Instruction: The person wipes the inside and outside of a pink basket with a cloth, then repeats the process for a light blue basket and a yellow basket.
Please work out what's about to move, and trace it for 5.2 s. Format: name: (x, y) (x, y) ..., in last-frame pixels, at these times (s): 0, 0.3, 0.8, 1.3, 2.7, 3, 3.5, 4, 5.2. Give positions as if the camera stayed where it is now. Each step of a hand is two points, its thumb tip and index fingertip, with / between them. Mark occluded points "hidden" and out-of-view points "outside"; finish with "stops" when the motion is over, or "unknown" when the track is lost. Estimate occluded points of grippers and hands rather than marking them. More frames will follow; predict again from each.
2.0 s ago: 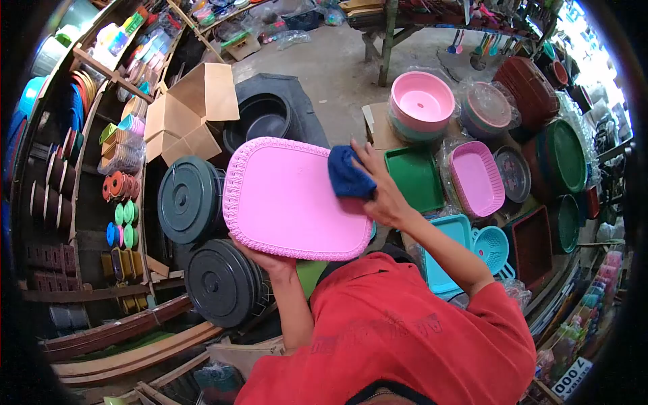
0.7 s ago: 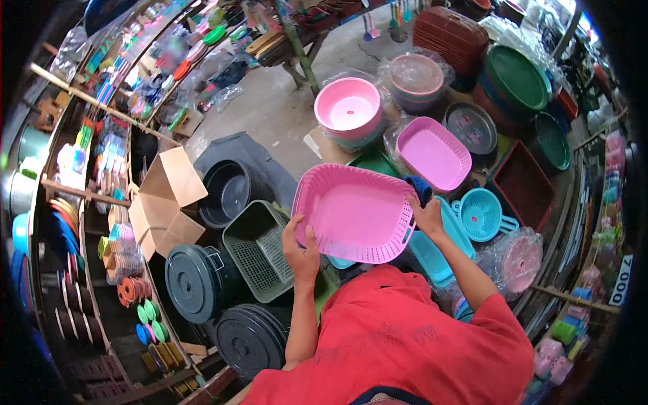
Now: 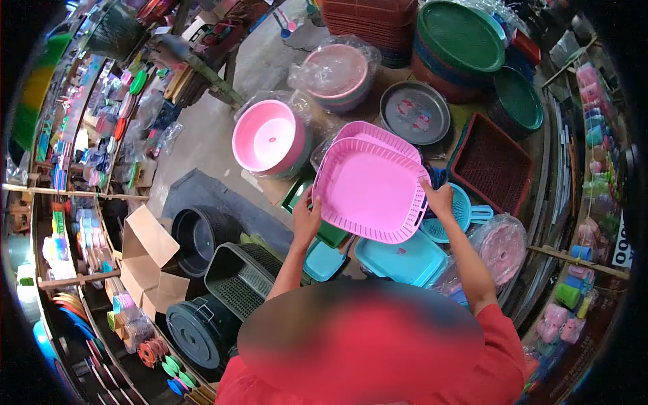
pink plastic basket: (371, 190) (373, 166) stops
dark blue cloth: (435, 177) (433, 160) (433, 166) (350, 233) (328, 242) (329, 244) (330, 244) (331, 246) (329, 270)
light blue plastic basket: (324, 261) (324, 261) (324, 261) (324, 261) (322, 258) (322, 259) (322, 261) (320, 263) (317, 294)
left hand: (318, 197)/(313, 186) (327, 163)/(323, 152) (329, 163)/(323, 150) (317, 238)/(313, 230) (310, 272)/(309, 272) (311, 273)/(308, 273) (310, 278)/(307, 277) (306, 278)/(304, 279) (293, 310)/(294, 306)
right hand: (420, 181)/(432, 190) (417, 159)/(430, 169) (423, 162)/(436, 172) (346, 241)/(355, 233) (327, 248)/(332, 244) (327, 249)/(333, 246) (328, 249)/(332, 243) (330, 251)/(333, 244) (327, 275)/(330, 264)

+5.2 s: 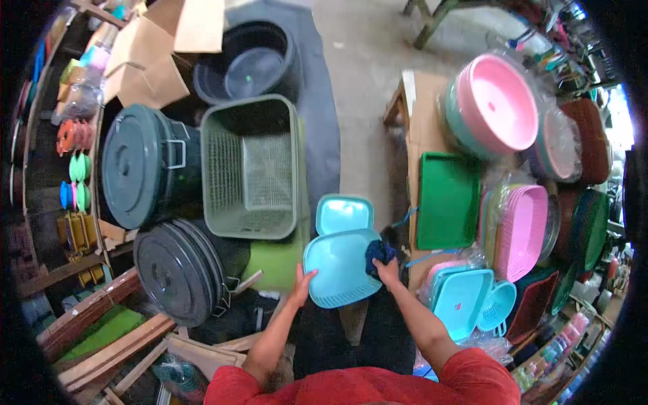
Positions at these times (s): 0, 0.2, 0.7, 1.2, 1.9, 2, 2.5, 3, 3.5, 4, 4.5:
dark blue cloth: (380, 255) (391, 235) (395, 271) outside outside outside outside outside outside outside outside
light blue plastic basket: (343, 267) (341, 262) (370, 341) (438, 366) hidden hidden outside outside outside outside outside
left hand: (314, 269)/(309, 259) (309, 272)/(292, 250) (303, 349)/(282, 300) (280, 376)/(295, 333) outside outside outside/(302, 395) outside/(207, 398) outside/(224, 400) outside outside/(256, 393)
right hand: (374, 260)/(385, 250) (379, 248)/(388, 242) (362, 294)/(369, 272) outside/(277, 397) outside outside outside outside outside outside outside

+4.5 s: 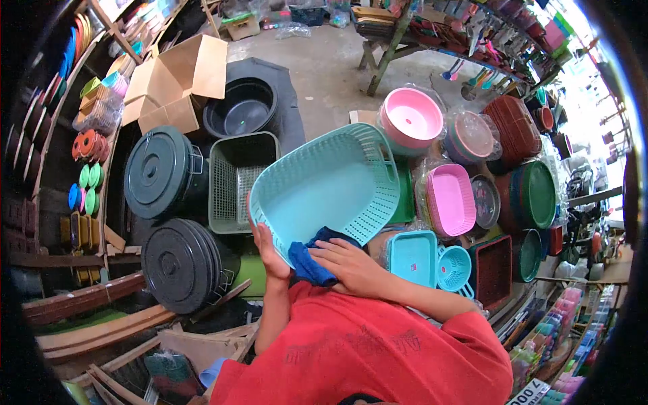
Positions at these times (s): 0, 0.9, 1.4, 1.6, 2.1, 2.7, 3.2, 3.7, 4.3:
dark blue cloth: (318, 257) (304, 235) (332, 245) (355, 177) (305, 200) (322, 153) (277, 242) (326, 162) (312, 224)
light blue plastic basket: (325, 194) (305, 160) (291, 194) (299, 201) (295, 202) (323, 203) (289, 184) (316, 206) (311, 186)
left hand: (251, 225)/(269, 206) (279, 225)/(287, 208) (243, 231)/(256, 215) (258, 235)/(264, 220) (250, 259)/(260, 234) (270, 254)/(274, 230) (249, 251)/(252, 225) (284, 259)/(259, 219) (298, 241)/(274, 213)
right hand: (334, 283)/(313, 254) (310, 262)/(300, 235) (352, 260)/(339, 241) (367, 204)/(357, 182) (324, 230)/(307, 192) (301, 179)/(324, 143) (289, 272)/(269, 238) (321, 192)/(326, 154) (301, 230)/(295, 237)

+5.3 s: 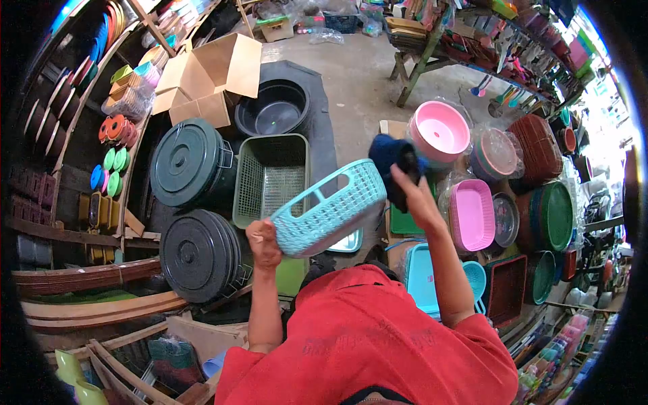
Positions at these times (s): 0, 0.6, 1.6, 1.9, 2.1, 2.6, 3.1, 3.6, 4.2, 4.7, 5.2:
dark blue cloth: (395, 166) (320, 231) (345, 168) (343, 191) (346, 195) (335, 201) (355, 240) (346, 258) (386, 184) (349, 221) (379, 179)
light blue plastic basket: (328, 209) (346, 180) (337, 175) (338, 166) (340, 168) (332, 169) (308, 193) (309, 186) (341, 231) (305, 221) (327, 203)
left hand: (258, 217)/(277, 229) (316, 225)/(314, 230) (355, 212)/(361, 200) (332, 212)/(338, 191) (332, 210)/(343, 193) (334, 220)/(337, 194) (248, 219)/(265, 195) (279, 221)/(294, 210) (268, 232)/(284, 220) (236, 232)/(251, 218) (250, 229)/(269, 203)
right hand: (391, 170)/(388, 161) (327, 258)/(314, 221) (349, 190)/(348, 151) (343, 214)/(341, 180) (353, 215)/(349, 185) (340, 219)/(331, 181) (362, 250)/(349, 230) (342, 273)/(336, 251) (393, 193)/(383, 174) (362, 241)/(346, 205) (383, 198)/(391, 161)

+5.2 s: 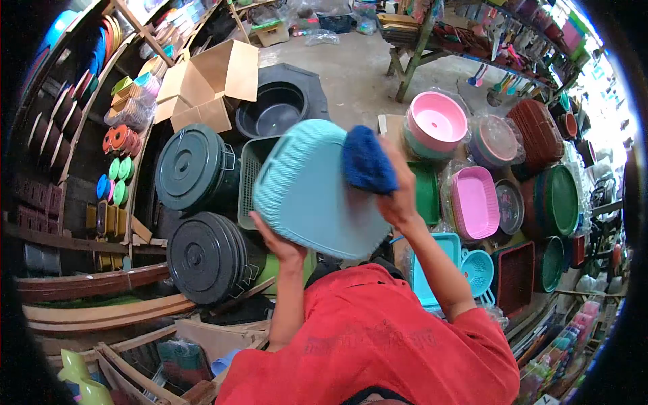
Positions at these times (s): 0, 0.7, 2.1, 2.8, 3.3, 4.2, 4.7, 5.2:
dark blue cloth: (368, 160) (333, 165) (397, 169) (424, 249) (453, 256) (489, 230) (501, 239) (445, 220)
light blue plastic basket: (322, 190) (342, 203) (309, 191) (363, 230) (435, 206) (481, 201) stops
left hand: (248, 219)/(266, 194) (259, 211)/(285, 183) (252, 218)/(267, 200) (314, 186)/(334, 192) (403, 185)/(404, 172) (467, 173)/(472, 165) (469, 174)/(471, 164) (405, 200)/(401, 189)
right hand: (373, 179)/(378, 142) (318, 196)/(318, 145) (394, 177)/(392, 163) (430, 262)/(421, 246) (464, 258)/(461, 253) (492, 234)/(492, 228) (494, 240)/(499, 237) (443, 220)/(442, 216)

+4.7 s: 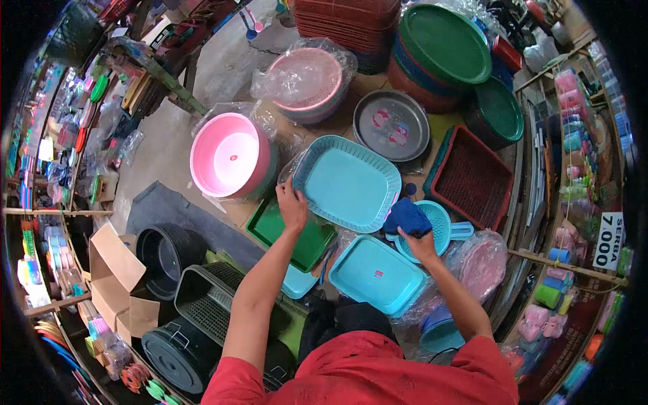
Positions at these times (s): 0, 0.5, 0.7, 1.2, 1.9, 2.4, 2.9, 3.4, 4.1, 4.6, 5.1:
dark blue cloth: (407, 218) (319, 276) (295, 289) (304, 276) (304, 263) (306, 263) (295, 279) (223, 313) (204, 364) (207, 395) (179, 376)
light blue plastic basket: (298, 282) (298, 282) (298, 282) (298, 282) (293, 275) (291, 278) (280, 302) (228, 333) (226, 385) (216, 357) (212, 392)
left hand: (298, 190)/(289, 174) (275, 283)/(263, 275) (273, 311)/(265, 308) (283, 300)/(286, 302) (287, 293)/(285, 294) (284, 299)/(282, 299) (268, 321)/(270, 320) (226, 357)/(219, 351) outside/(198, 383) (207, 390)/(194, 369) outside/(187, 391)
right hand: (398, 230)/(402, 217) (315, 286)/(316, 269) (291, 299)/(293, 287) (301, 285)/(310, 276) (302, 268)/(306, 264) (303, 269)/(307, 264) (294, 286)/(295, 276) (228, 321)/(224, 307) (205, 376)/(205, 360) outside/(205, 393) (184, 388)/(185, 379)

